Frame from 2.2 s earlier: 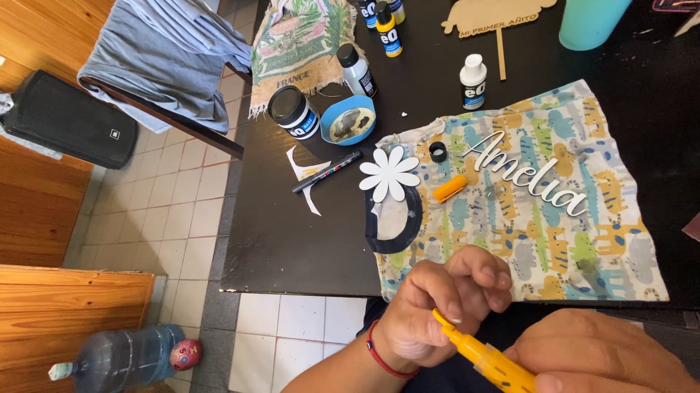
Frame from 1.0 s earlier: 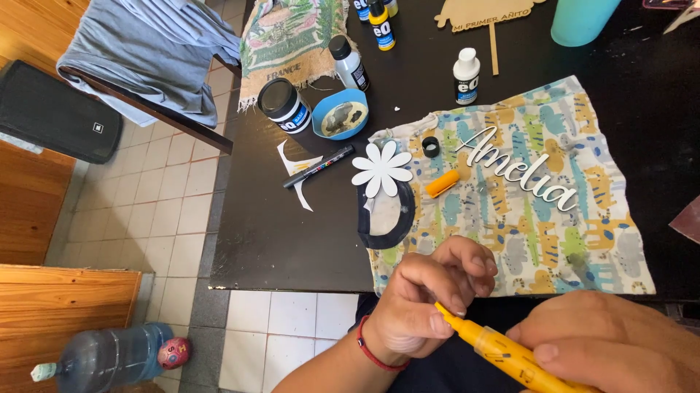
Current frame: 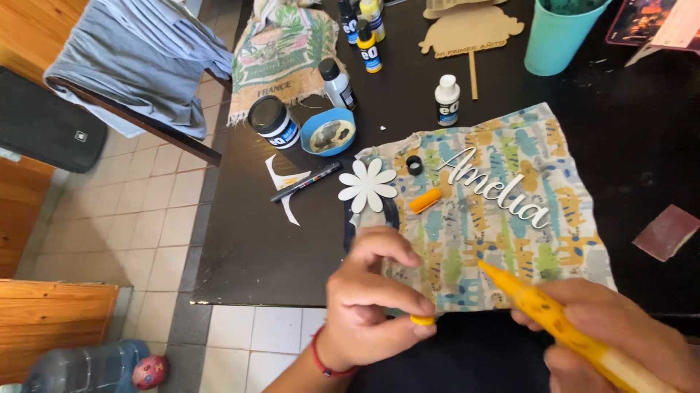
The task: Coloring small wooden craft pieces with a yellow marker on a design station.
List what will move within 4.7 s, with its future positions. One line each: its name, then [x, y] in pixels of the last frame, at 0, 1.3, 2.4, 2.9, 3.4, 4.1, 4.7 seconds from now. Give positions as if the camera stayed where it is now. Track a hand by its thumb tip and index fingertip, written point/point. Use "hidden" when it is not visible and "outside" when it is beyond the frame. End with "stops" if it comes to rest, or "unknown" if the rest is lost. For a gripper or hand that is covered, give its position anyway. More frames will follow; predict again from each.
yellow paint marker: [574, 338] [532, 297] [580, 281] [577, 282] [576, 282] [619, 283] [514, 257]
small yellow wooden disc: [422, 319] [426, 315] hidden hidden hidden [411, 240] [411, 240]
left hand: [433, 320]/[427, 309] [412, 292]/[416, 304] [428, 235]/[422, 244] [421, 227]/[417, 231] [415, 236]/[414, 237] [247, 270]/[270, 244] [314, 270]/[329, 280]
right hand: [569, 342]/[545, 308] [480, 320]/[508, 280] [534, 295]/[561, 266] [532, 298]/[553, 266] [531, 298]/[553, 264] [567, 296]/[602, 265] [485, 257]/[488, 237]

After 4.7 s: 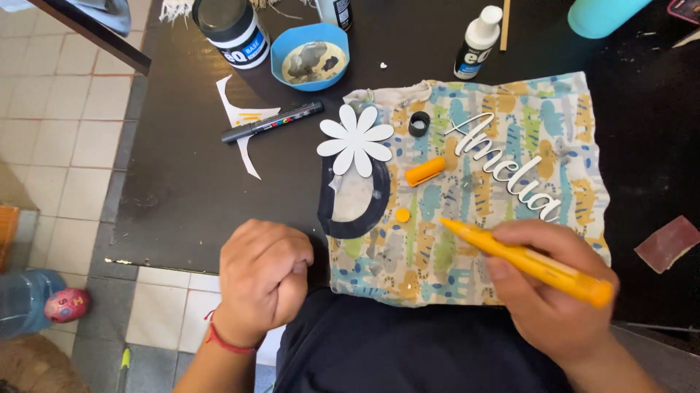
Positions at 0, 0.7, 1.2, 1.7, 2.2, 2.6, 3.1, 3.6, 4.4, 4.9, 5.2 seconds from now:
yellow paint marker: [530, 263] [470, 247] [468, 243] [469, 241] [469, 240] [470, 236] [469, 237] [472, 236] [481, 237] stops
left hand: [285, 254]/[304, 268] [320, 233]/[293, 258] [307, 234]/[289, 258] [304, 238]/[277, 259] [301, 239]/[273, 260] stops
right hand: [496, 258]/[502, 234] [441, 245]/[443, 227] [442, 243]/[448, 222] [445, 241]/[451, 222] [446, 241]/[454, 221] [447, 235]/[457, 217] [444, 238]/[454, 219] [449, 237]/[456, 220] [458, 238]/[470, 221] stops

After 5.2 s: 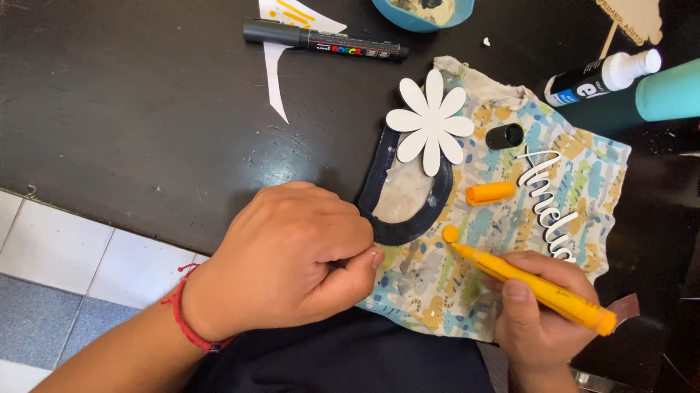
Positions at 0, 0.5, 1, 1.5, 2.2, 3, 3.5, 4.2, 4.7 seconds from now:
yellow paint marker: [536, 285] [539, 281] [541, 277] [544, 279] [543, 275] [533, 272] stops
right hand: [516, 278]/[520, 260] [520, 271]/[522, 256] [524, 267]/[525, 254] [524, 267]/[527, 255] [522, 264]/[525, 252] [511, 264]/[516, 245] [502, 267]/[510, 246] stops

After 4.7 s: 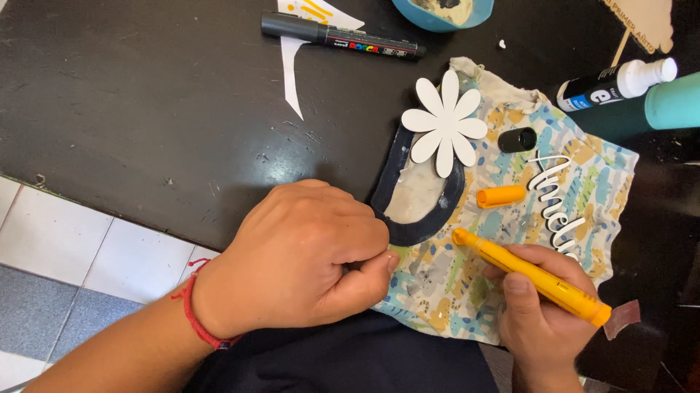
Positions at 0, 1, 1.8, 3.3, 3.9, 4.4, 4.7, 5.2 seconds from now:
yellow paint marker: [536, 276] [538, 283] [554, 288] [603, 314] [556, 248] [544, 245] stops
left hand: [384, 250]/[327, 266] [385, 248]/[328, 266] [384, 248]/[328, 265] [394, 238]/[401, 264] [379, 238]/[384, 263] stops
right hand: [515, 272]/[519, 250] [518, 276]/[519, 256] [540, 281]/[539, 262] [580, 307]/[583, 277] [527, 244]/[516, 238] [513, 241]/[508, 232] [518, 243]/[516, 232] [517, 240]/[519, 229]

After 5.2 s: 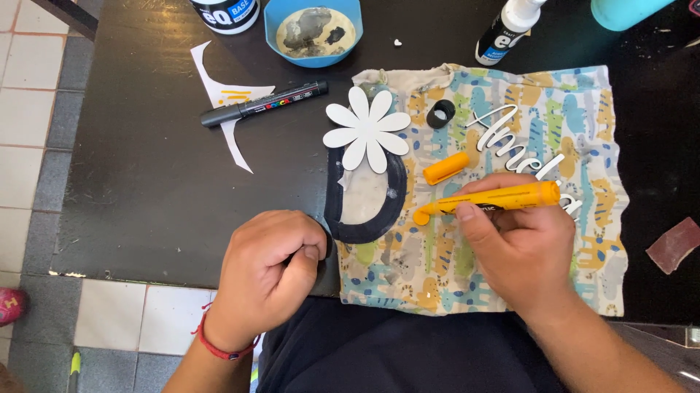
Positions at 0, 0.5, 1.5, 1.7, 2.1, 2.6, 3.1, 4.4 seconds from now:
right hand: [464, 205]/[466, 194] [460, 207]/[464, 194] [473, 203]/[472, 201] [473, 202]/[473, 198] [465, 207]/[468, 199] [461, 214]/[463, 209] [458, 212]/[462, 206] [467, 206]/[473, 195]

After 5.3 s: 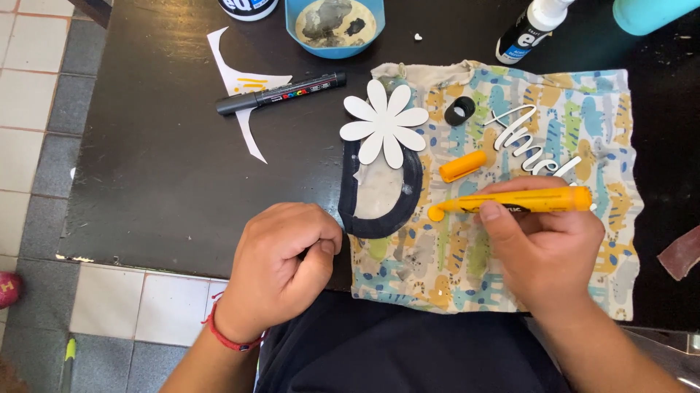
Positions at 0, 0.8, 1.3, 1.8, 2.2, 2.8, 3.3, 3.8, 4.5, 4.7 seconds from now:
left hand: [319, 240]/[328, 259] [317, 242]/[327, 258] [314, 243]/[327, 258] [314, 241]/[325, 258] [311, 242]/[322, 260] [311, 247]/[321, 260] [310, 247]/[321, 259] [309, 248]/[321, 259] [309, 247]/[321, 260] [329, 253]/[335, 257]
right hand: [485, 204]/[492, 193] [488, 203]/[497, 193] [483, 210]/[485, 206] [482, 211]/[484, 204] [481, 211]/[485, 204] [484, 211]/[496, 199] [481, 212]/[492, 202] [484, 210]/[496, 200] stops

